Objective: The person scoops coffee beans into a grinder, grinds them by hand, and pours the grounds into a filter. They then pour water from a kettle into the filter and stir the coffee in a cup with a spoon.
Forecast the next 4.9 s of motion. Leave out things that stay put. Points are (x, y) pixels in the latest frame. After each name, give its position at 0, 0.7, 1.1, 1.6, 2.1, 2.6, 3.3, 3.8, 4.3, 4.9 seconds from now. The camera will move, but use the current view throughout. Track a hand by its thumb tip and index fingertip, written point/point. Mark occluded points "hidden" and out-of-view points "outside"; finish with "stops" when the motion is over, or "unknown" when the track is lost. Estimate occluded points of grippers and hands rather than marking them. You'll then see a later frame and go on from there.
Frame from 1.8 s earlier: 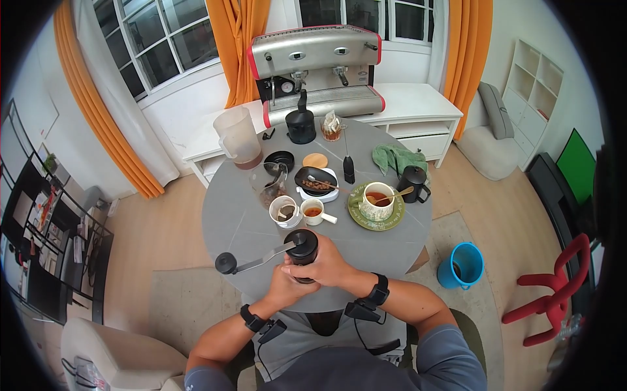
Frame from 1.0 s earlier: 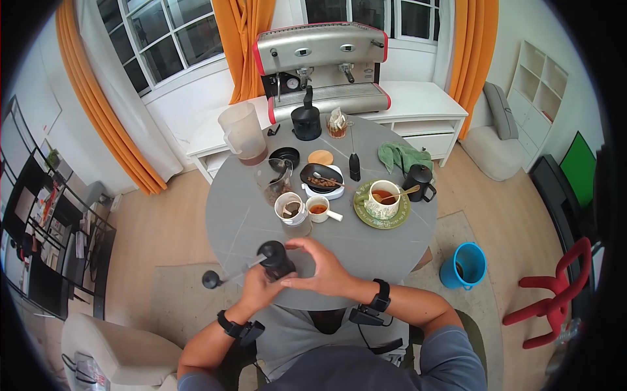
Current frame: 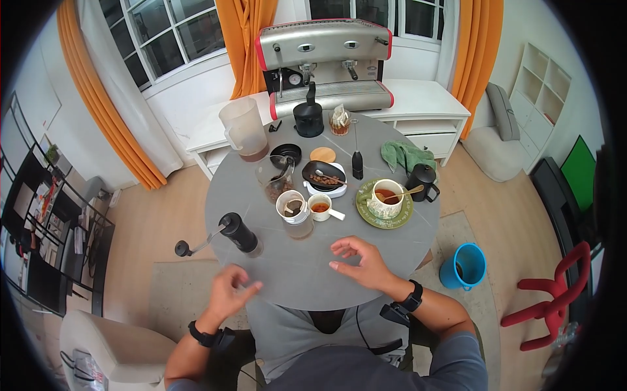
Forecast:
white coffee filter dripper: (292, 206) (292, 204) (293, 207) (320, 251) (322, 251) (322, 239) stops
black gooseneck kettle: (422, 183) (422, 183) (422, 183) (421, 183) (458, 198) (425, 244) (386, 242) (378, 254) (390, 251) (379, 251)
left hand: (256, 284)/(239, 270) (311, 212)/(286, 190) (312, 217)/(288, 195) (337, 264)/(315, 235) (340, 265)/(318, 234) (340, 253)/(318, 224) (340, 253)/(317, 223) unknown
right hand: (332, 266)/(332, 248) (386, 251)/(388, 238) (434, 198)/(441, 191) (434, 184)/(429, 196) (475, 204)/(469, 216) (460, 234)/(463, 253) (414, 236)/(420, 255) (407, 248)/(416, 266) (418, 244)/(425, 263) (409, 243)/(413, 263)

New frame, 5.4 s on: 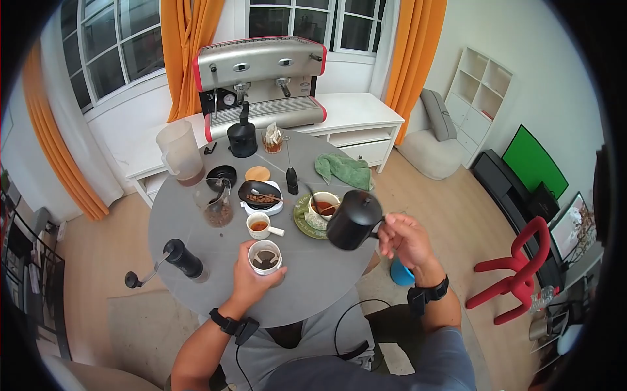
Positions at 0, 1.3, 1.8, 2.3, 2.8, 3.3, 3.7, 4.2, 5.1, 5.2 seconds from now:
white coffee filter dripper: (265, 257) (258, 264) stops
black gooseneck kettle: (354, 220) (358, 191) (354, 192) (348, 192) stops
black handheld milk frother: (292, 181) (292, 181) (292, 181) (292, 181) (285, 143) (334, 234) (294, 239) (274, 251) (264, 255) (269, 260)
left hand: (285, 269)/(258, 244) (279, 276)/(252, 251) stops
right hand: (390, 213)/(393, 234) (382, 187)/(378, 199) (304, 150)/(319, 134) (282, 179)/(297, 172) (279, 132)/(285, 132) (323, 228)/(323, 239) (302, 250)/(286, 235) (288, 253)/(277, 242) (287, 254)/(284, 247) (286, 254)/(283, 247)

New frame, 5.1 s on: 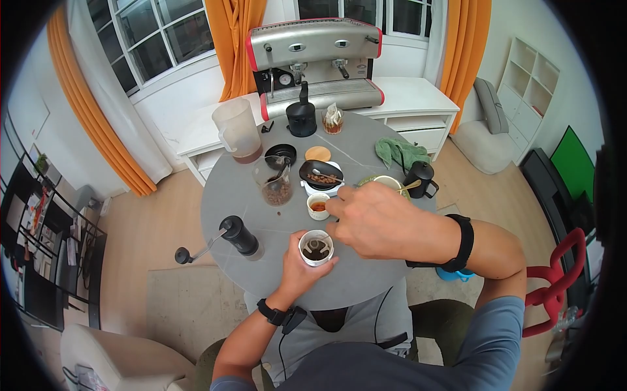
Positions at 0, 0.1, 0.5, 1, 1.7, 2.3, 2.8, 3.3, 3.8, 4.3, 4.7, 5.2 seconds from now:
black handheld milk frother: (332, 238) (336, 242) (337, 243) (336, 238) (333, 241) (337, 245) (336, 240) (410, 178) (354, 148) (348, 163) stops
right hand: (354, 237)/(351, 230) (353, 237)/(350, 230) (355, 240)/(351, 230) (353, 240)/(349, 228) (351, 241)/(343, 232) (353, 239)/(347, 233) (357, 241)/(350, 232) (405, 169)/(394, 172) (342, 142)/(352, 146) (340, 155)/(351, 159) (341, 159)/(350, 150) (342, 162)/(356, 150)

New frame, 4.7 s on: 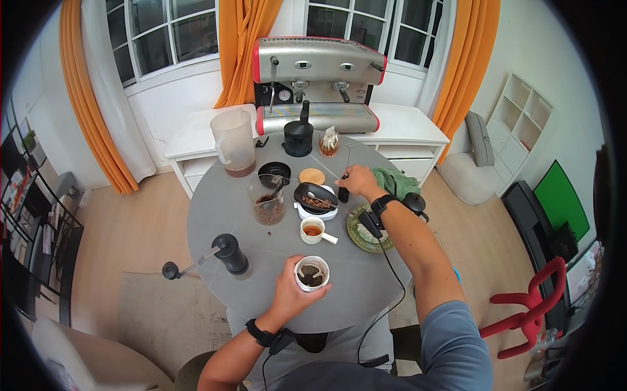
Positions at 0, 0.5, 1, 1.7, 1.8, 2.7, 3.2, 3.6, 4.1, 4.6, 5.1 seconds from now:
white coffee filter dripper: (312, 273) (311, 273) (310, 272) (308, 277) (309, 273) (304, 223) (312, 219) stops
frosted glass cup: hidden hidden hidden (305, 291) (306, 290) (296, 254) (297, 253) (297, 254) (306, 290) stops
green patterned saucer: (370, 240) (370, 240) (370, 240) (370, 240) (370, 240) (370, 240) (370, 240) (370, 240) (370, 240) (375, 243) (368, 281)
white patterned coffee cup: (368, 230) (368, 230) (368, 230) (368, 230) (368, 230) (368, 230) (368, 230) (368, 230) (368, 230) (379, 226) (372, 266)
gold spoon: (397, 220) (397, 220) (397, 220) (397, 220) (397, 220) (397, 220) (397, 220) (397, 220) (397, 220) (394, 221) (383, 258)
left hand: (330, 286)/(305, 259) (329, 286)/(304, 258) (329, 285)/(305, 258) (326, 294)/(302, 263) (327, 293)/(303, 264) (311, 266)/(287, 238) (312, 266)/(289, 239) (312, 267)/(289, 240) (321, 305)/(299, 273) (320, 306)/(295, 276) (320, 306)/(297, 277)
right hand: (336, 183)/(345, 176) (338, 187)/(351, 177) (360, 203)/(369, 175) (313, 293)/(303, 259) (313, 290)/(303, 257) (302, 240)/(304, 201) (309, 235)/(310, 201) (350, 221)/(353, 201) (412, 239)/(405, 243) (392, 238)/(390, 231) (391, 270)/(385, 260)

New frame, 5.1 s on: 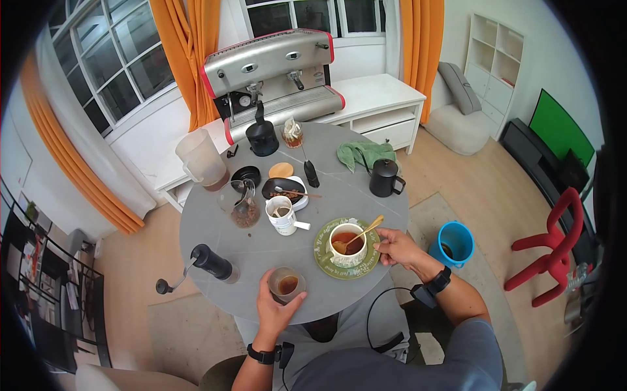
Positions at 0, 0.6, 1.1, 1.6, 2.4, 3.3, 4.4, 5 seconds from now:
frosted glass cup: (286, 284) (286, 284) (280, 280) (286, 271) (296, 257) (310, 245) (320, 245) (319, 236)
green patterned saucer: (347, 261) (342, 273) stops
white patterned coffee cup: (348, 244) (340, 258) stops
gold spoon: (361, 234) (354, 247) (354, 247) (354, 247) (355, 252) stops

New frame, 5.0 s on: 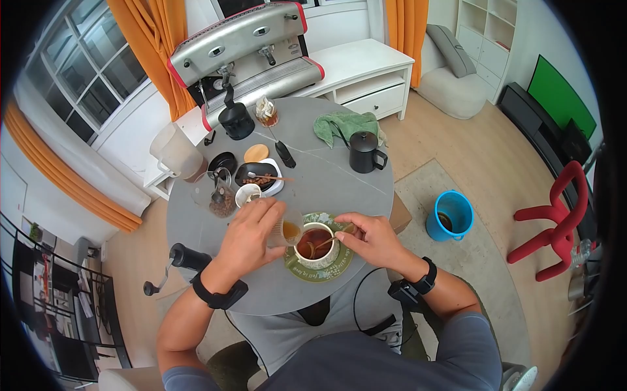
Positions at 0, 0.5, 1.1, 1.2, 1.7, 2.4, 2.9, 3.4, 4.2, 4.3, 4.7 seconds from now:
white coffee filter dripper: (248, 195) (248, 195) (248, 195) (248, 195) (248, 195) (248, 195) (248, 195) (252, 200) (227, 220) (228, 220) (215, 225)
frosted glass cup: (285, 228) (278, 216) (284, 227) (285, 228) (243, 235) (235, 234) (235, 239) (235, 239) (235, 239) (235, 239) hidden
left hand: (279, 247)/(283, 207) (269, 237)/(273, 193) (279, 245)/(281, 204) (283, 247)/(281, 208) (264, 248)/(235, 217) (251, 239)/(228, 222) (248, 228)/(211, 199) (241, 217)/(259, 186) (226, 236)/(224, 204) (228, 238)/(226, 204) (273, 262)/(255, 239)

